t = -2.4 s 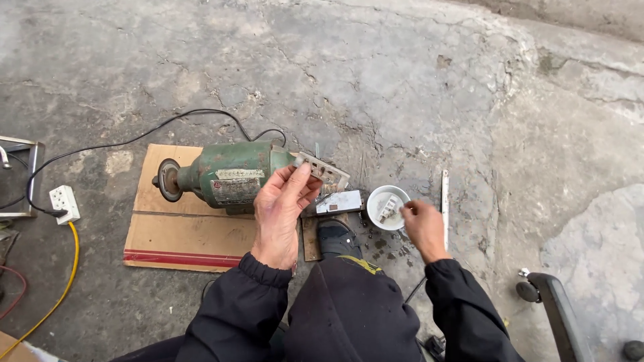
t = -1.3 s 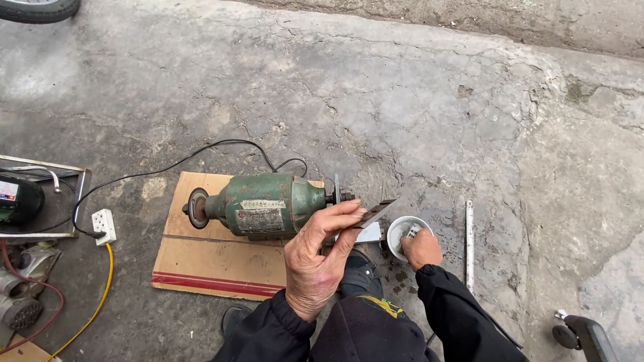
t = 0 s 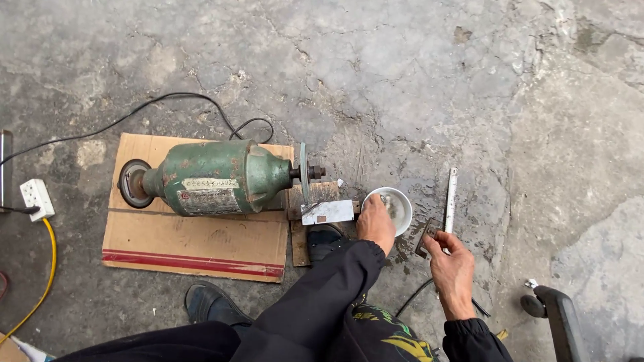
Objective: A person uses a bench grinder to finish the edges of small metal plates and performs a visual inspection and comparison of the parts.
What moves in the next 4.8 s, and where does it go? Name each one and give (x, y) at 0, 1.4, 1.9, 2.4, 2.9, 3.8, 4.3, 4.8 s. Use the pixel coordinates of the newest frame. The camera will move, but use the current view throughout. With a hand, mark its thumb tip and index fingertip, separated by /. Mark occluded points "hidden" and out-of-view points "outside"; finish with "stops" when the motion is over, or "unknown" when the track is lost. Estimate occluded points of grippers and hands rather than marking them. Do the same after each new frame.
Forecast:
slotted metal blade plate: (387, 204) (511, 93) (403, 142) (386, 187) (380, 186) (415, 158) (530, 183) (568, 194)
slotted metal blade plate: (427, 238) (537, 178) (466, 210) (433, 208) (417, 207) (434, 166) (553, 184) (593, 180)
left hand: (384, 211)/(379, 202) (509, 107)/(526, 72) (406, 148)/(407, 133) (390, 189)/(392, 176) (380, 189)/(383, 171) (401, 163)/(425, 125) (521, 179)/(580, 110) (573, 201)/(639, 128)
right hand: (426, 236)/(429, 236) (530, 177)/(539, 183) (464, 211)/(469, 204) (436, 209)/(440, 193) (411, 206)/(421, 189) (427, 170)/(444, 142) (562, 195)/(592, 127) (606, 185)/outside

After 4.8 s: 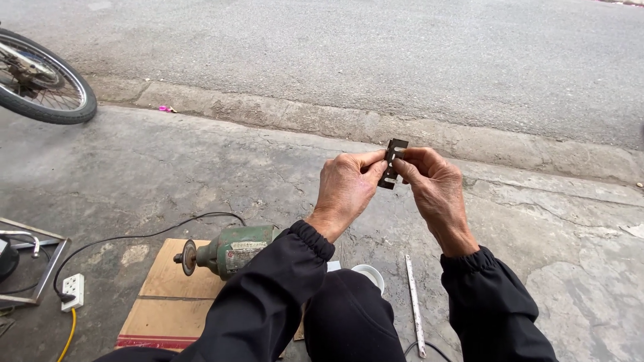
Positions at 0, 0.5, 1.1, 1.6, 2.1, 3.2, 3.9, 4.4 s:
slotted metal blade plate: (385, 163) (291, 150) (253, 167) (236, 163) (230, 174) (245, 177) (241, 180) (238, 170)
slotted metal blade plate: (393, 164) (311, 138) (258, 156) (265, 173) (276, 163) (262, 158) (274, 152) (271, 153)
left hand: (383, 161)/(391, 149) (282, 150)/(294, 140) (254, 164)/(254, 163) (237, 167)/(238, 168) (230, 177)/(230, 177) (239, 176)/(230, 168) (231, 177)/(229, 176) (244, 174)/(237, 169)
right hand: (390, 159)/(395, 149) (314, 131)/(317, 127) (264, 153)/(262, 154) (261, 165)/(271, 151) (284, 163)/(292, 160) (271, 159)/(279, 157) stops

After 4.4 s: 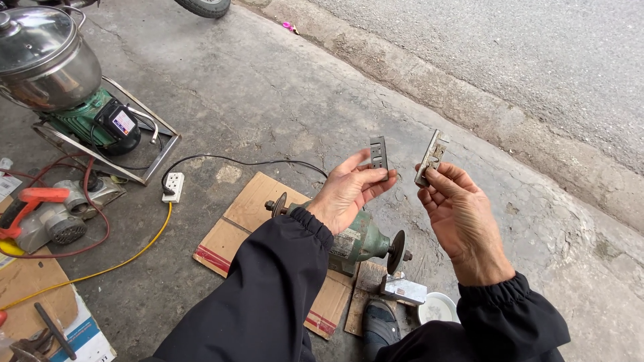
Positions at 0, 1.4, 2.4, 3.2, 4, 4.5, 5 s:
slotted metal blade plate: (378, 159) (448, 154) (446, 165) (568, 132) (613, 147) (608, 153) (576, 162)
slotted metal blade plate: (432, 159) (459, 162) (458, 170) (580, 144) (626, 156) (624, 163) (604, 181)
left hand: (388, 171)/(373, 152) (444, 162)/(445, 153) (442, 171)/(442, 163) (568, 141)/(568, 129) (620, 161)/(625, 143) (616, 165)/(617, 147) (574, 170)/(574, 159)
right hand: (430, 171)/(435, 166) (458, 169)/(464, 165) (459, 178)/(462, 173) (578, 153)/(583, 146) (627, 169)/(632, 161) (625, 172)/(629, 164) (601, 189)/(610, 182)

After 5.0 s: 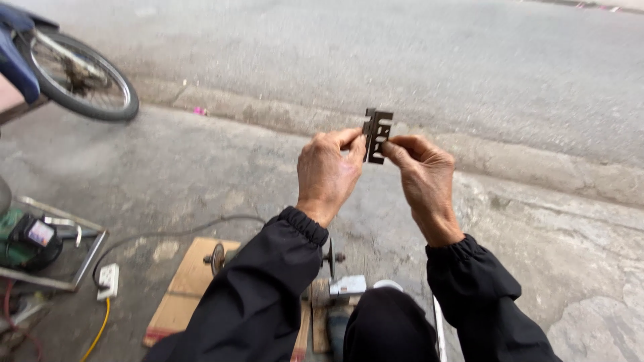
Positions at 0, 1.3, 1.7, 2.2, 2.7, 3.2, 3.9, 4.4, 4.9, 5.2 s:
slotted metal blade plate: (368, 133) (387, 315) stops
slotted metal blade plate: (379, 138) (409, 279) (409, 272) (384, 273) (374, 272) (376, 270) (370, 272) (368, 277) (372, 277) (373, 279)
left hand: (362, 137)/(365, 131) (384, 322)/(375, 320) (393, 258)/(404, 278) (380, 273)/(387, 269) (365, 270)/(370, 264) (367, 274)/(371, 266) (362, 272)/(364, 266) (364, 270)/(364, 270) (356, 266)/(367, 267) (357, 267)/(369, 269)
right hand: (380, 142)/(383, 137) (412, 285)/(413, 285) (414, 283)/(418, 275) (407, 273)/(406, 268) (395, 270)/(398, 261) (371, 263)/(384, 252) (390, 268)/(389, 267) (388, 275)/(387, 274) (392, 276)/(390, 276) (395, 278)/(392, 277)

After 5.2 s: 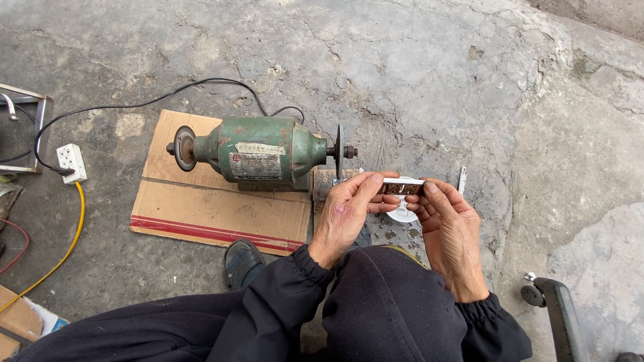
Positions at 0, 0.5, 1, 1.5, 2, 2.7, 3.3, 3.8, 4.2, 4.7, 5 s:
left hand: (380, 174)/(395, 174) (378, 174)/(394, 176) (380, 188)/(386, 178) (380, 188)/(385, 179) (378, 188)/(381, 178) (380, 186)/(382, 177) (385, 186)/(388, 175) (397, 189)/(395, 175) (389, 184)/(387, 175) (378, 179)/(378, 170) (376, 176)/(375, 166)
right hand: (430, 186)/(425, 183) (432, 186)/(425, 183) (436, 187)/(427, 183) (435, 188)/(427, 184) (432, 188)/(426, 184) (432, 188)/(428, 183) (426, 190)/(423, 185) (412, 187)/(406, 181) (419, 186)/(414, 179) (421, 185)/(418, 180) (425, 185)/(422, 180)

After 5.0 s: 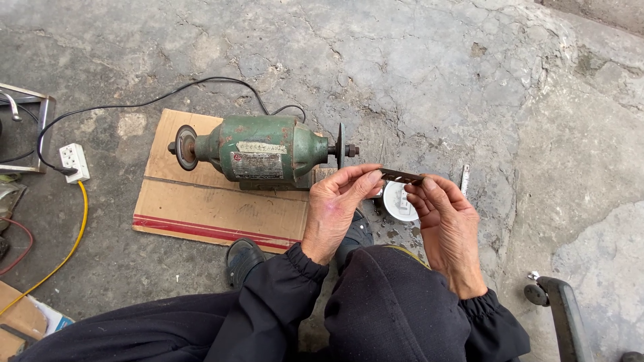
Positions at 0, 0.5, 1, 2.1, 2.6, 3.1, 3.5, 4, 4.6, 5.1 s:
slotted metal blade plate: (401, 177) (402, 171) (405, 169) (404, 182) (408, 182) (401, 156) (254, 1) outside (50, 55) (59, 58)
left hand: (378, 174)/(378, 165) (375, 174)/(375, 153) (379, 174)/(381, 149) (402, 184)/(404, 166) (404, 184)/(406, 173) (384, 158)/(383, 151) (202, 4)/(226, 8) outside (22, 83)/(66, 67) (11, 77)/(45, 72)
right hand: (428, 183)/(425, 178) (431, 185)/(432, 173) (430, 188)/(450, 160) (415, 189)/(416, 171) (407, 191)/(405, 185) (407, 168)/(408, 149) (291, 8)/outside (89, 51)/outside (67, 45)/(78, 59) (91, 56)/(102, 51)

